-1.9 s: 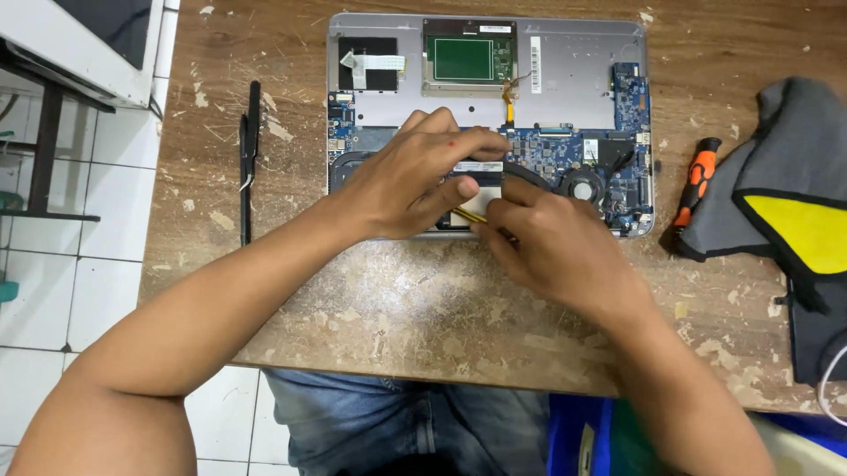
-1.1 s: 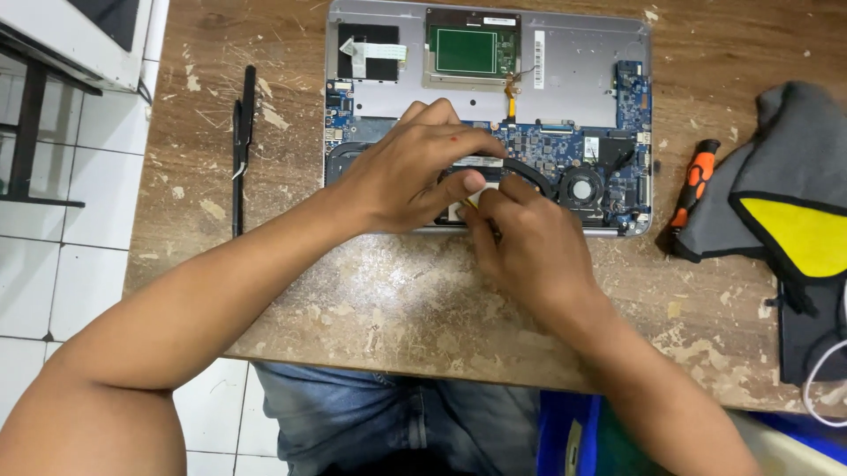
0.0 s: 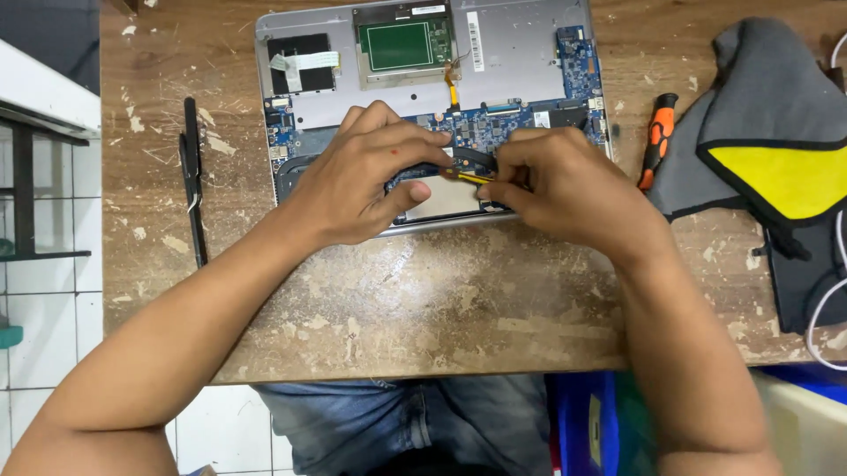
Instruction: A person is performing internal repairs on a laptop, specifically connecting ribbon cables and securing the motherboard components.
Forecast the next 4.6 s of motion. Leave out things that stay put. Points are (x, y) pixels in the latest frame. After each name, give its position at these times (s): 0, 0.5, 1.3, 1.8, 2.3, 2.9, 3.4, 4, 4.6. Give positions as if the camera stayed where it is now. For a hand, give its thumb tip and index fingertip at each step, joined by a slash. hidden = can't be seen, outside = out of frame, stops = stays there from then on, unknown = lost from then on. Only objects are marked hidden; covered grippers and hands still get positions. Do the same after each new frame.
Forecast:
yellow and red toothbrush: (510, 188) (548, 220) (508, 254) (516, 262) (514, 264) (520, 270) (500, 255) (496, 255) (518, 244)
left hand: (427, 194)/(451, 168) (459, 234)/(467, 190) (448, 212)/(451, 177) (453, 210)/(450, 177) (445, 101)/(439, 63) (478, 130)/(481, 105) (452, 170)/(452, 157) (445, 172)/(448, 158) (448, 183)/(456, 152)
right hand: (483, 191)/(512, 199) (523, 190)/(529, 196) (492, 208)/(512, 215) (502, 218)/(523, 229) (499, 222)/(521, 228) (503, 225)/(524, 234) (485, 208)/(511, 221) (482, 208)/(508, 223) (491, 194)/(515, 212)

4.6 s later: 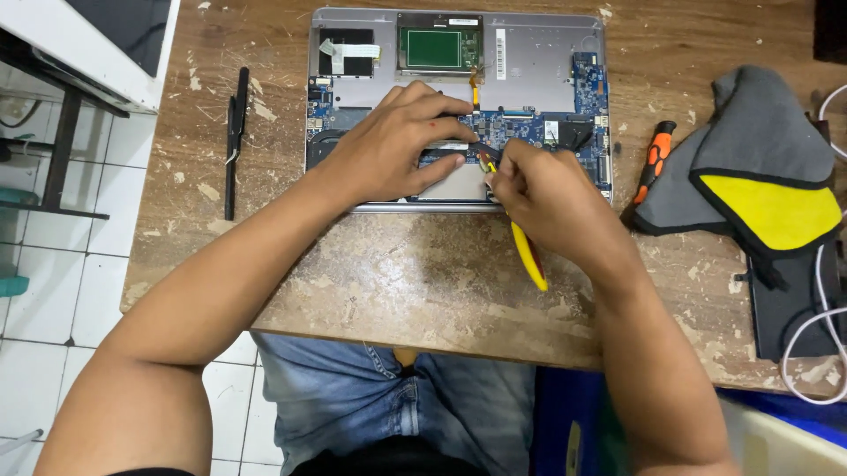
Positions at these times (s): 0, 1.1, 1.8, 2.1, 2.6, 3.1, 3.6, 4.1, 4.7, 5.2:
yellow and red toothbrush: (516, 225) (540, 154) (513, 153) (499, 149) (517, 151) (492, 155) (488, 157) (489, 154) (491, 155) (513, 152)
left hand: (461, 164)/(472, 139) (459, 162)/(454, 155) (458, 148)/(454, 138) (452, 124)/(458, 128) (432, 103)/(453, 121) (448, 141)/(451, 132) (449, 152)/(448, 147) (450, 151)/(448, 146) (449, 151)/(450, 145) (452, 142)/(452, 142)
right hand: (498, 178)/(517, 195) (524, 158)/(534, 154) (477, 151)/(504, 161) (479, 149)/(503, 155) (498, 153)/(524, 152) (452, 147)/(472, 160) (453, 151)/(469, 155) (456, 146)/(473, 152) (460, 146)/(480, 155) (489, 144)/(510, 151)

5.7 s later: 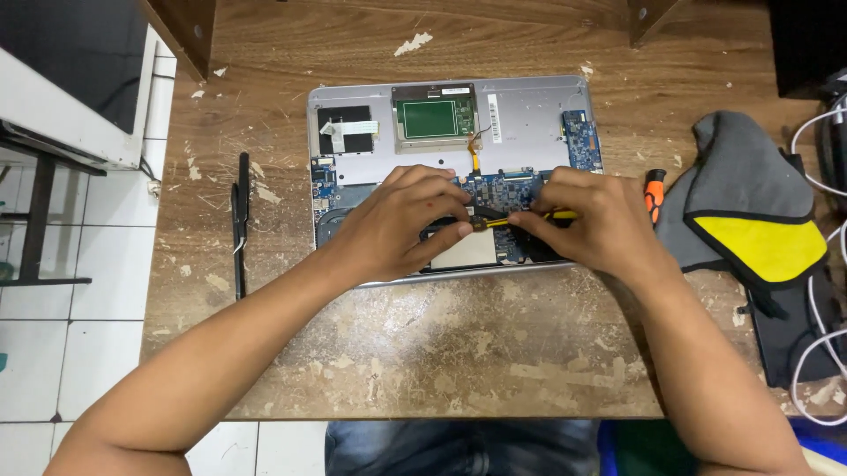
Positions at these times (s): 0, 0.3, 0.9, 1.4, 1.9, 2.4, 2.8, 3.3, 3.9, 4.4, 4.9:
yellow and red toothbrush: (543, 217) (537, 214) (524, 224) (522, 225) (523, 225) (520, 225) (519, 224) (509, 224) (499, 234) (499, 248) (495, 242)
right hand: (516, 222)/(542, 221) (511, 215)/(537, 215) (494, 225)/(514, 228) (497, 225)/(513, 229) (498, 225)/(516, 226) (496, 223)/(516, 224) (496, 225)/(515, 224) (501, 218)/(516, 223) (482, 227)/(500, 231) (475, 242)/(495, 245) (472, 235)/(492, 239)

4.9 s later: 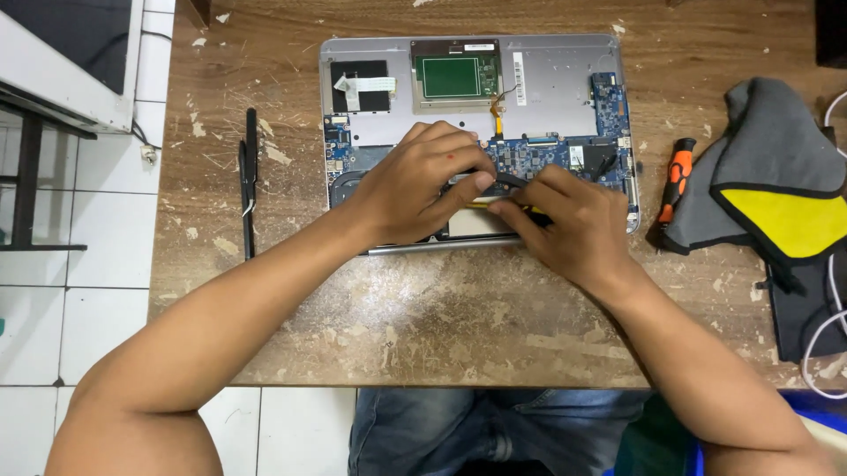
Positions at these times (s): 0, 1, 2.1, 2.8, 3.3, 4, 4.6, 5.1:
yellow and red toothbrush: (521, 208) (514, 220) (534, 208) (572, 189) (571, 191) (553, 194) (565, 189) (560, 190)
left hand: (491, 179)/(485, 182) (490, 182)/(483, 184) (496, 186)/(482, 186) (494, 185)/(484, 189) (500, 193)/(495, 184) (502, 194)/(493, 182) (501, 198)/(495, 185) (490, 193)/(487, 192)
right hand: (497, 200)/(518, 205) (491, 209)/(511, 214) (497, 199)/(520, 202) (547, 190)/(578, 194) (544, 192)/(579, 205) (530, 193)/(551, 189) (538, 184)/(574, 193) (531, 191)/(552, 193)

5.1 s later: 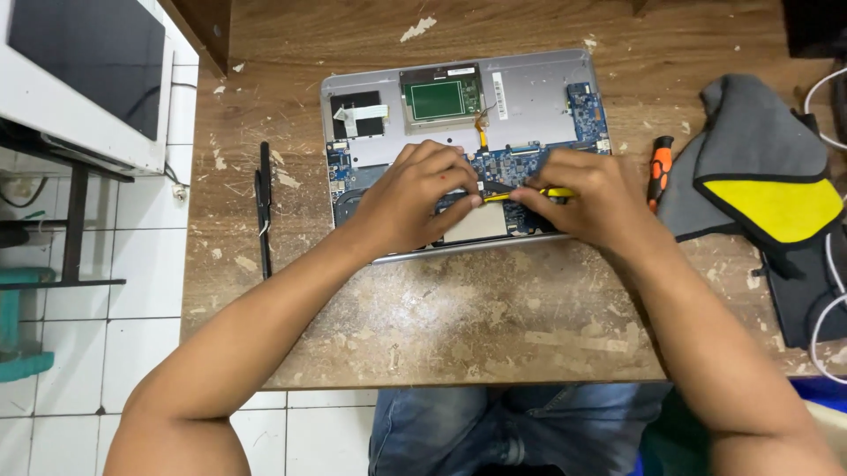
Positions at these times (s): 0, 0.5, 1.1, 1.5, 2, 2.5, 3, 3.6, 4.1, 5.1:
yellow and red toothbrush: (539, 193) (550, 192) (557, 190) (547, 193) (548, 193) (547, 192) (547, 192) (549, 192) (532, 199) (550, 192)
right hand: (513, 196)/(532, 196) (528, 197)/(546, 195) (538, 193)/(559, 195) (524, 196)/(542, 203) (524, 195)/(539, 199) (524, 194)/(540, 200) (522, 194)/(540, 199) (529, 192)/(547, 196) (511, 198)/(529, 204) (540, 195)/(556, 196)

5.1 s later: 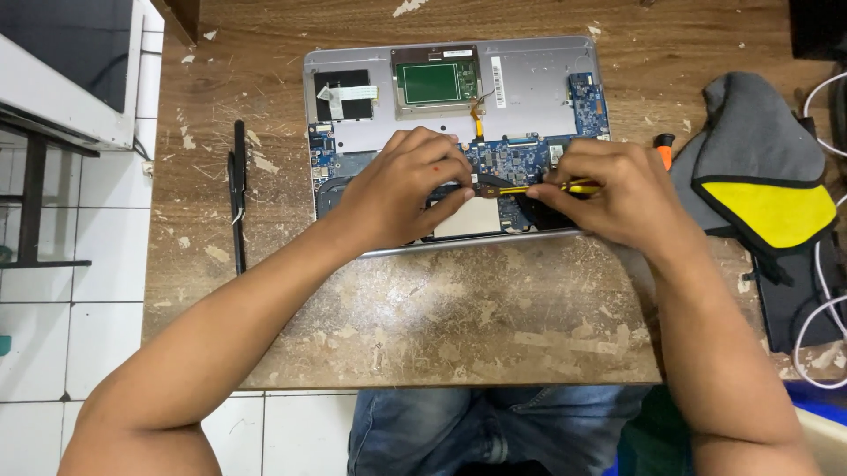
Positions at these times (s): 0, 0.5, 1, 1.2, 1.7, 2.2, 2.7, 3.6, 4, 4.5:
yellow and red toothbrush: (548, 189) (524, 204) (552, 191) (559, 192) (563, 205) (568, 199) (562, 189) (535, 220) (525, 226) (508, 232)
right hand: (538, 191)/(554, 193) (492, 201)/(508, 205) (537, 194)/(557, 194) (537, 198)/(561, 200) (546, 216)/(561, 218) (549, 213)/(571, 212) (543, 200)/(570, 198) (518, 229)/(547, 229) (513, 241)/(534, 240) (488, 245)/(511, 243)

